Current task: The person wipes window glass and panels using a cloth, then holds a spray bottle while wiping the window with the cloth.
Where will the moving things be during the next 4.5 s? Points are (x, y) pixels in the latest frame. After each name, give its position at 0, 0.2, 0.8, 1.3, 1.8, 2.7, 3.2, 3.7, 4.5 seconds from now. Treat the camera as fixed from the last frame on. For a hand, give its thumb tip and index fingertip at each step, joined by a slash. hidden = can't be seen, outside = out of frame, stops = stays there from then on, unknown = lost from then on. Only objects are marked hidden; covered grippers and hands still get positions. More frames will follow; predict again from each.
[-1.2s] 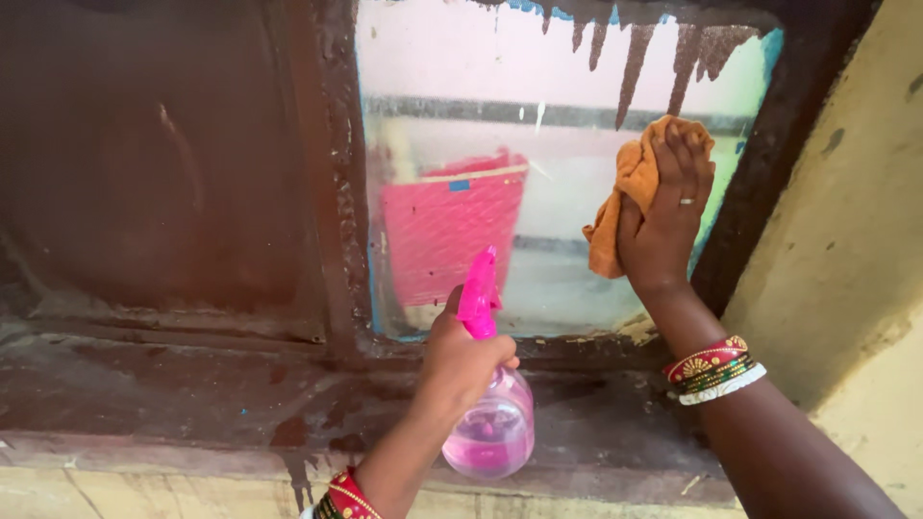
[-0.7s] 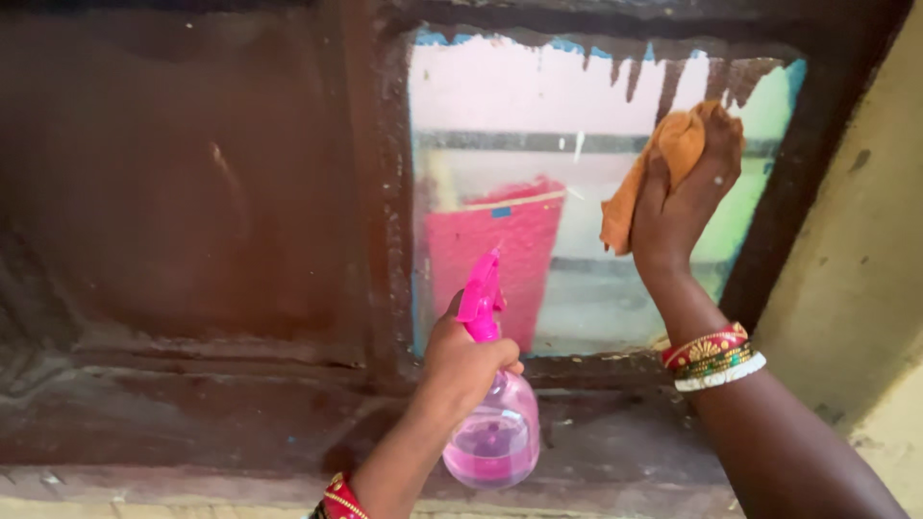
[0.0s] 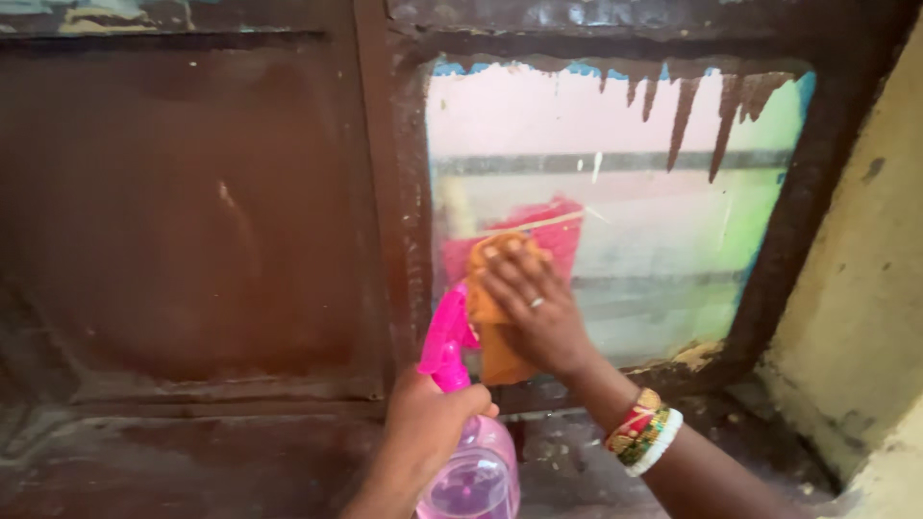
pink spray bottle: (464, 430) (512, 418) (451, 405) (420, 410) (486, 413) (473, 392) (506, 398) (492, 419) (481, 421)
orange cloth: (505, 300) (632, 262) (626, 92) (459, 266) (666, 291) (494, 227) (684, 221) (623, 300) (570, 329)
left hand: (484, 397)/(481, 371) (532, 386)/(520, 325) (464, 366)/(454, 329) (436, 371)/(433, 345) (502, 375)/(491, 326) (489, 354)/(477, 315) (524, 361)/(505, 312) (508, 380)/(493, 333) (494, 383)/(483, 351)
right hand: (500, 313)/(484, 269) (611, 264)/(637, 213) (596, 94)/(643, 41) (455, 272)/(442, 228) (644, 285)/(677, 244) (479, 239)/(482, 184) (671, 203)/(719, 166) (602, 289)/(660, 263) (563, 341)/(560, 290)

